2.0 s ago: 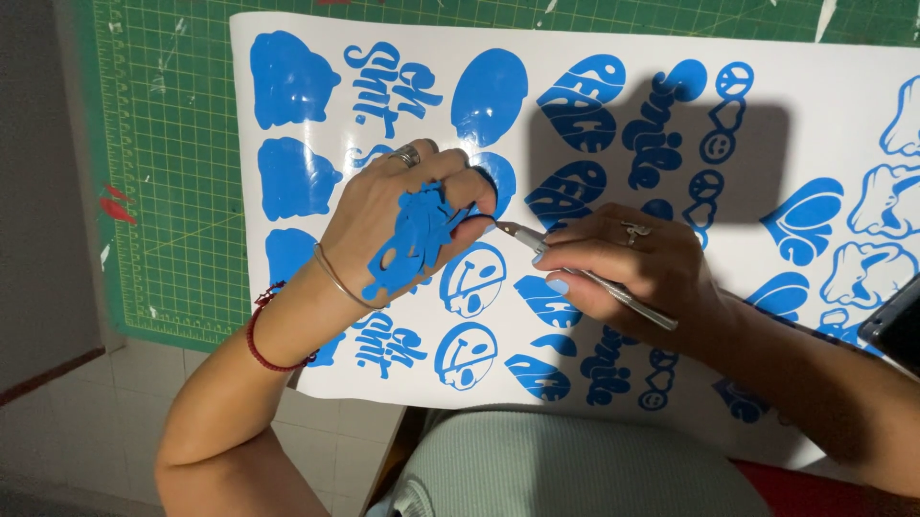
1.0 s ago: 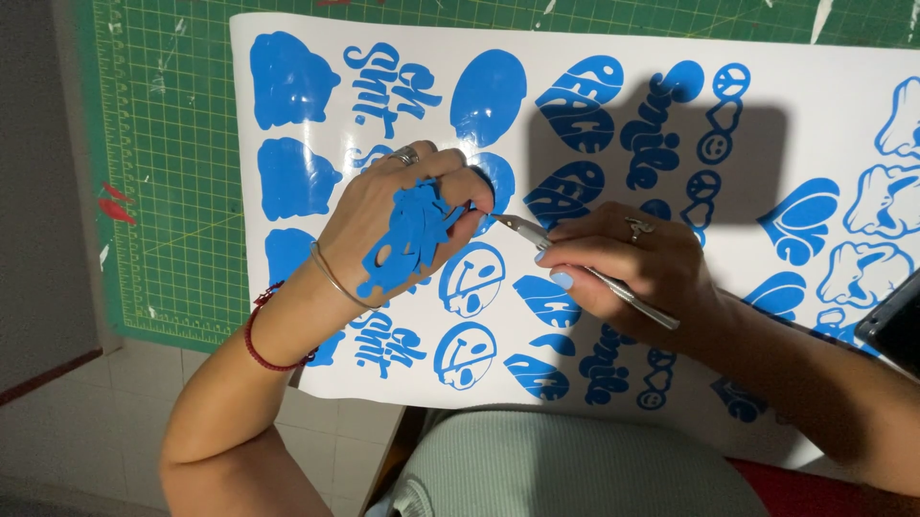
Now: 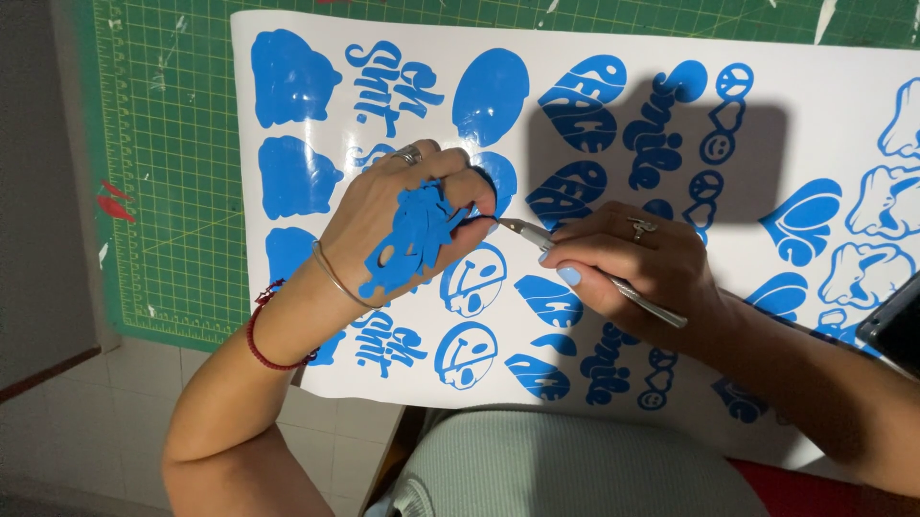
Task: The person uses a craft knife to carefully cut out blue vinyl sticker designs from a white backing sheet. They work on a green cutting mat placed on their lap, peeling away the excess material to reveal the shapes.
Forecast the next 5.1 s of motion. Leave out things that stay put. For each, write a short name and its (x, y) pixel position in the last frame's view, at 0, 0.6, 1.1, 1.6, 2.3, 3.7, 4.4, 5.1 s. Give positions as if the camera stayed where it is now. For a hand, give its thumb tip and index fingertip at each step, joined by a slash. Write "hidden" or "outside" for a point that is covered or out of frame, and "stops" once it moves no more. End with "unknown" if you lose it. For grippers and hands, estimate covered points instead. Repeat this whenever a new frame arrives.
clump of blue vinyl scraps: (413, 236) (416, 233) (415, 230) (415, 231) (411, 228) (389, 251) (375, 305) (386, 324)
left hand: (493, 214)/(485, 208) (490, 203)/(485, 208) (489, 202)/(483, 210) (487, 202)/(478, 211) (483, 203)/(481, 206) (474, 218)/(480, 215) (443, 275)/(465, 232) (458, 284)/(476, 233)

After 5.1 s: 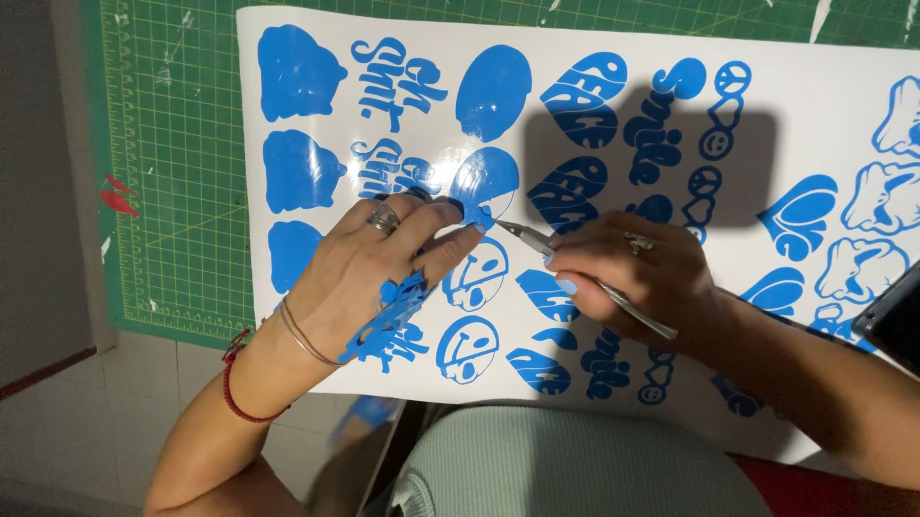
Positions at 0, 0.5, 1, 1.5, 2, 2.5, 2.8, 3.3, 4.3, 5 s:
clump of blue vinyl scraps: (390, 316) (384, 313) (380, 294) (382, 287) (399, 216) (393, 203) (377, 214) (375, 230) (383, 233) (405, 223)
left hand: (460, 277)/(478, 227) (461, 278)/(473, 227) (465, 281)/(475, 224) (464, 253)/(479, 217) (481, 199)/(496, 194) (485, 202)/(490, 196) (469, 208)/(480, 204) (466, 216)/(478, 212) (473, 205)/(485, 204) (485, 192)/(506, 183)
right hand: (565, 266)/(559, 259) (559, 269)/(550, 262) (559, 274)/(552, 259) (561, 273)/(552, 266) (562, 269)/(554, 261) (559, 268)/(555, 262) (560, 267)/(553, 261) (559, 269)/(552, 263) (549, 272)/(543, 264) (547, 275)/(543, 265)

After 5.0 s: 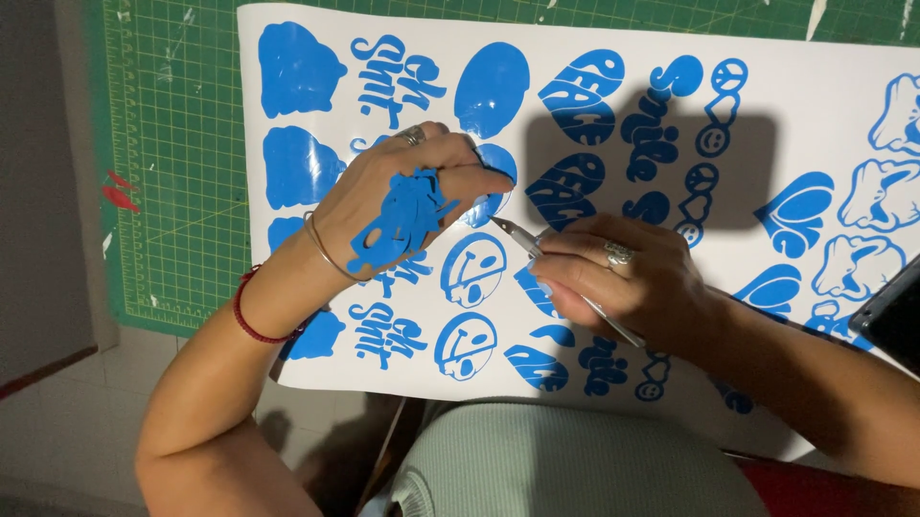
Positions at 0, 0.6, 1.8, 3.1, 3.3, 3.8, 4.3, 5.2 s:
clump of blue vinyl scraps: (402, 220) (392, 246) (420, 225) (417, 190) (417, 191) (412, 194) (406, 198) (402, 191)
left hand: (482, 189)/(503, 180) (465, 195)/(469, 195) (467, 183)/(476, 214) (490, 192)/(479, 195) (488, 193)/(479, 196) (480, 190)/(470, 201) stops
right hand: (544, 272)/(540, 262) (555, 259)/(548, 259) (556, 258)/(552, 252) (563, 269)/(543, 267) (559, 265)/(541, 266) (560, 264)/(541, 263) (556, 260)/(541, 261) (553, 270)/(538, 270)

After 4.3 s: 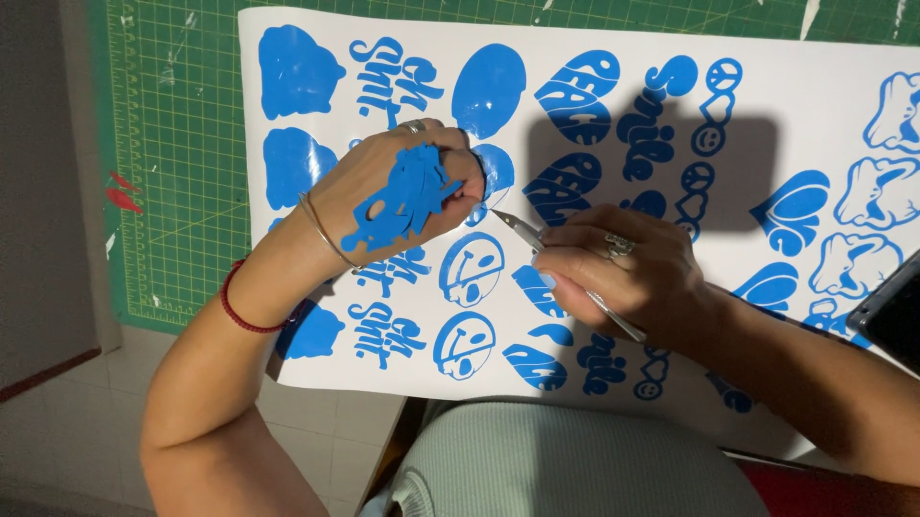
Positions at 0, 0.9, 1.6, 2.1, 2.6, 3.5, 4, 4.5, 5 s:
clump of blue vinyl scraps: (404, 198) (400, 191) (400, 188) (412, 194) (416, 194) (392, 272) (383, 260) (396, 257) (404, 314)
left hand: (473, 191)/(465, 202) (474, 188)/(462, 200) (482, 181)/(462, 194) (483, 186)/(463, 199) (487, 189)/(459, 203) (461, 222)/(463, 221) (450, 211)/(473, 200) (469, 204)/(476, 201) (462, 251)/(471, 231)
right hand: (553, 259)/(538, 260) (550, 269)/(535, 269) (547, 272)/(534, 269) (548, 272)/(537, 270) (548, 271)/(535, 272) (552, 243)/(556, 245) (556, 242)/(552, 246) (540, 259)/(536, 247) (541, 260)/(535, 248)

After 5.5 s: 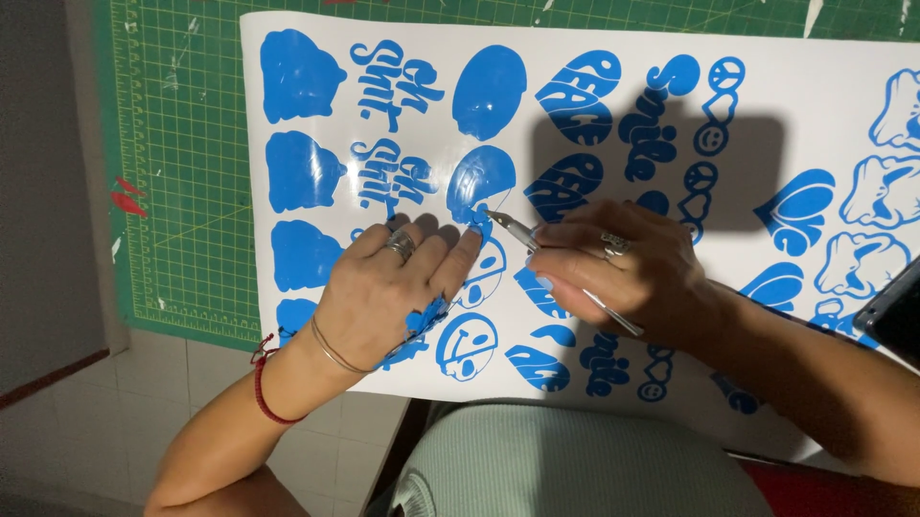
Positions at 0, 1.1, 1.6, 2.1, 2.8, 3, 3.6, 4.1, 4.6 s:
silver craft knife: (563, 270) (567, 254) (578, 245) (587, 250) stops
clump of blue vinyl scraps: (424, 317) (399, 284) (416, 308) (424, 329) (408, 335) (397, 345) (399, 265) (421, 321) (404, 295)
left hand: (475, 273)/(473, 235) (470, 238)/(466, 214) (479, 266)/(468, 228) (476, 257)/(470, 235) (466, 273)/(464, 235) (443, 255)/(461, 246) (475, 200)/(473, 212) (471, 237)/(484, 229) (467, 220)/(475, 221)
right hand: (540, 263)/(535, 253) (544, 267)/(529, 245) (554, 249)/(540, 240) (559, 246)/(546, 240) (550, 249)/(545, 239) stops

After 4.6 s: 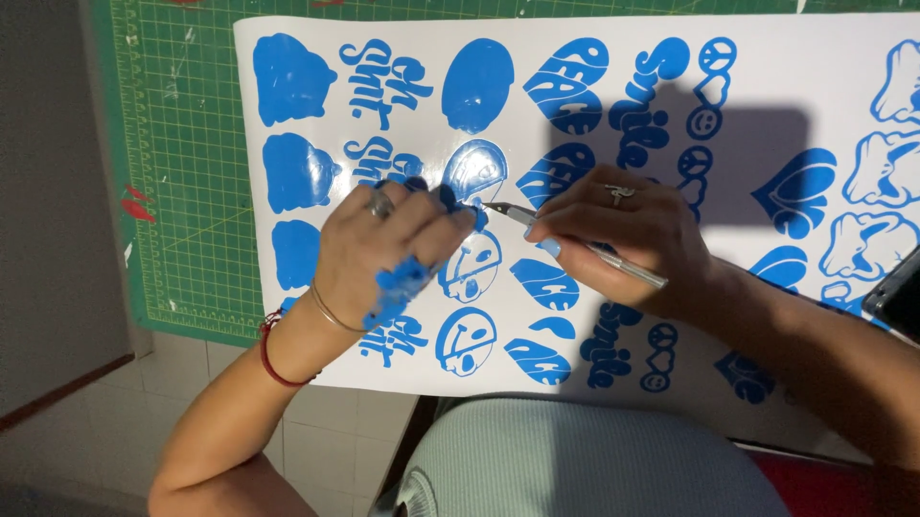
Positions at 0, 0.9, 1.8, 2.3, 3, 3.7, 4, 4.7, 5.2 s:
silver craft knife: (575, 243) (580, 259) (568, 273) (571, 268) (570, 264) (570, 264) (571, 265) (568, 265) (549, 274)
clump of blue vinyl scraps: (398, 290) (384, 213) (380, 203) (375, 187) (375, 189) (379, 197) (381, 206) (380, 179) (390, 187)
left hand: (458, 214)/(466, 215) (472, 192)/(474, 183) (471, 191)/(473, 180) (444, 180)/(469, 184) (443, 183)/(472, 189) (454, 189)/(478, 191) (463, 202)/(483, 191) (463, 192)/(472, 182) (470, 190)/(466, 195)
right hand: (540, 243)/(537, 237) (547, 244)/(543, 247) (539, 272)/(546, 267) (549, 255)/(550, 258) (554, 248)/(552, 258) (549, 249)/(551, 257) (547, 250)/(552, 259) (541, 262)/(552, 264) (526, 278)/(527, 267)

